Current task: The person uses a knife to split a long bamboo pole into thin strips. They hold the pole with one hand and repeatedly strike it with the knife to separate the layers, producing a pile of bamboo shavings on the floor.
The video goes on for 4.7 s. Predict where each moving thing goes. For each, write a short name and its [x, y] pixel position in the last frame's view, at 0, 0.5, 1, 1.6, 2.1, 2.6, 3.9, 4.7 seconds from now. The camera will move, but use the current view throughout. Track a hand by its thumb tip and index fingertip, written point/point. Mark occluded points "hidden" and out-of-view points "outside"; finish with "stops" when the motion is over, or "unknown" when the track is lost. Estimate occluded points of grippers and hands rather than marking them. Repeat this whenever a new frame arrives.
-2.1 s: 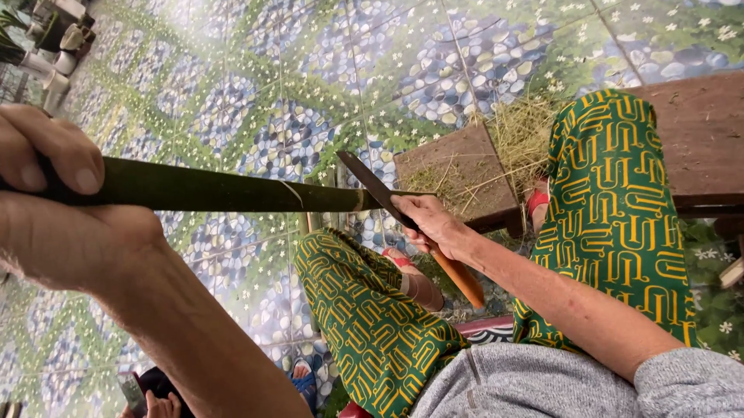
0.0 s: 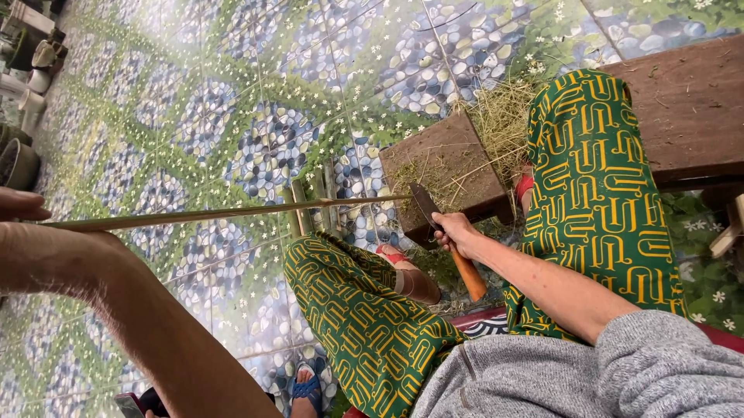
long split bamboo strip: hidden [238, 205] [234, 194] [234, 189] [236, 184] [224, 186] [198, 168] [144, 179]
knife with orange wooden handle: [446, 237] [438, 238] [380, 224] [382, 221] [395, 229] [386, 235] [318, 224] [298, 177]
right hand: [435, 213]/[436, 222] [423, 214]/[425, 220] [355, 198]/[359, 210] [366, 200]/[366, 210] [376, 207]/[376, 215] [364, 205]/[364, 218] [286, 190]/[298, 207] [259, 126]/[271, 156]

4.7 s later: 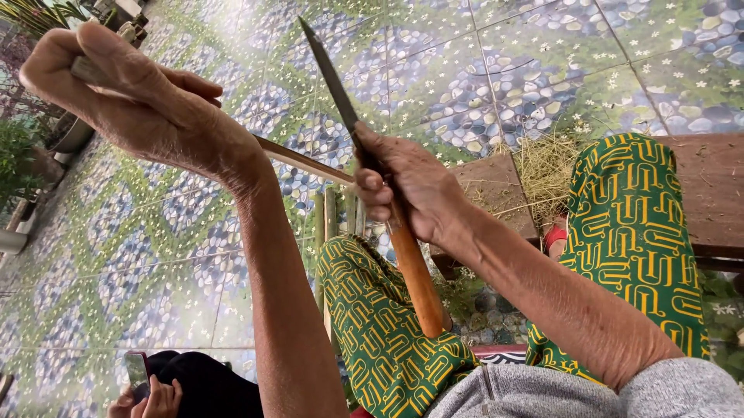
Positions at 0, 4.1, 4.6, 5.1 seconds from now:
long split bamboo strip: [296, 159] [305, 183] [301, 182] [320, 169]
knife with orange wooden handle: [381, 186] [444, 256] [443, 258] [431, 259]
left hand: [96, 46]/[114, 54] [113, 111]/[145, 107] [130, 103]/[153, 104] [117, 60]/[176, 78]
right hand: [360, 135]/[363, 163] [428, 229]/[433, 239] [424, 228]/[431, 238] [417, 224]/[416, 235]

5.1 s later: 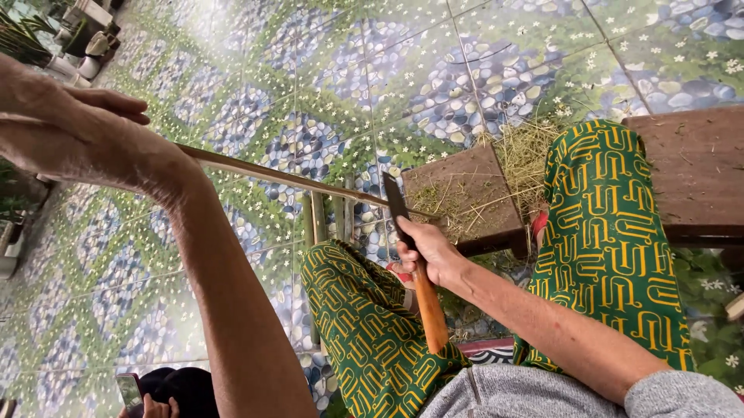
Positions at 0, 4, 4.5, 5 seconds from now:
knife with orange wooden handle: [413, 255] [460, 265] [448, 263] [425, 255]
right hand: [396, 221]/[396, 232] [442, 233]/[448, 243] [433, 235]/[434, 243] [407, 227]/[410, 238]

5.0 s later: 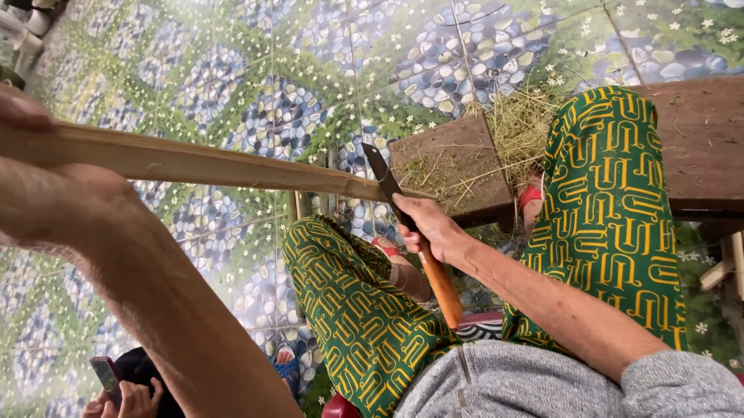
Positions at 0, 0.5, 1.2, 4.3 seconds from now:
knife with orange wooden handle: [414, 231] [412, 229] [396, 234] [422, 234]
right hand: [396, 202]/[398, 214] [394, 199]/[383, 204] [379, 201]/[380, 220] [401, 212]/[405, 226]

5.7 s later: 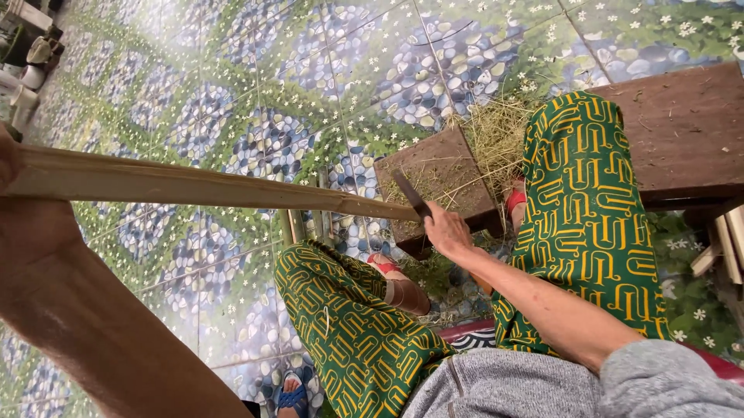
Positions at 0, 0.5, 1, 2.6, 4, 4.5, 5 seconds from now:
long split bamboo strip: hidden hidden [236, 171] [240, 164] hidden hidden [227, 157]
knife with orange wooden handle: [441, 232] [441, 231] [433, 229] [440, 227] [450, 231] [443, 241] [424, 243]
right hand: [429, 216]/[428, 216] [422, 222]/[427, 225] [421, 222]/[422, 214] [447, 224]/[436, 218] [450, 228]/[443, 221] [425, 214]/[431, 230] [402, 209]/[410, 228]

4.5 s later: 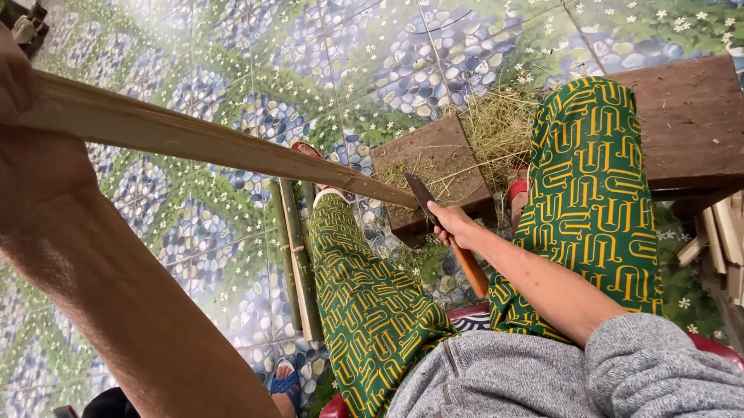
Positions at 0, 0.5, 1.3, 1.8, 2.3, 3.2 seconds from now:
long split bamboo strip: hidden [239, 139] [210, 122] hidden hidden hidden
knife with orange wooden handle: [446, 232] [430, 234] [411, 230] [427, 234] [422, 237] [416, 227]
right hand: [429, 205]/[434, 221] [408, 199]/[416, 218] [385, 191]/[387, 205] [410, 200]/[417, 216] [402, 200]/[412, 214] [395, 194]/[403, 211]

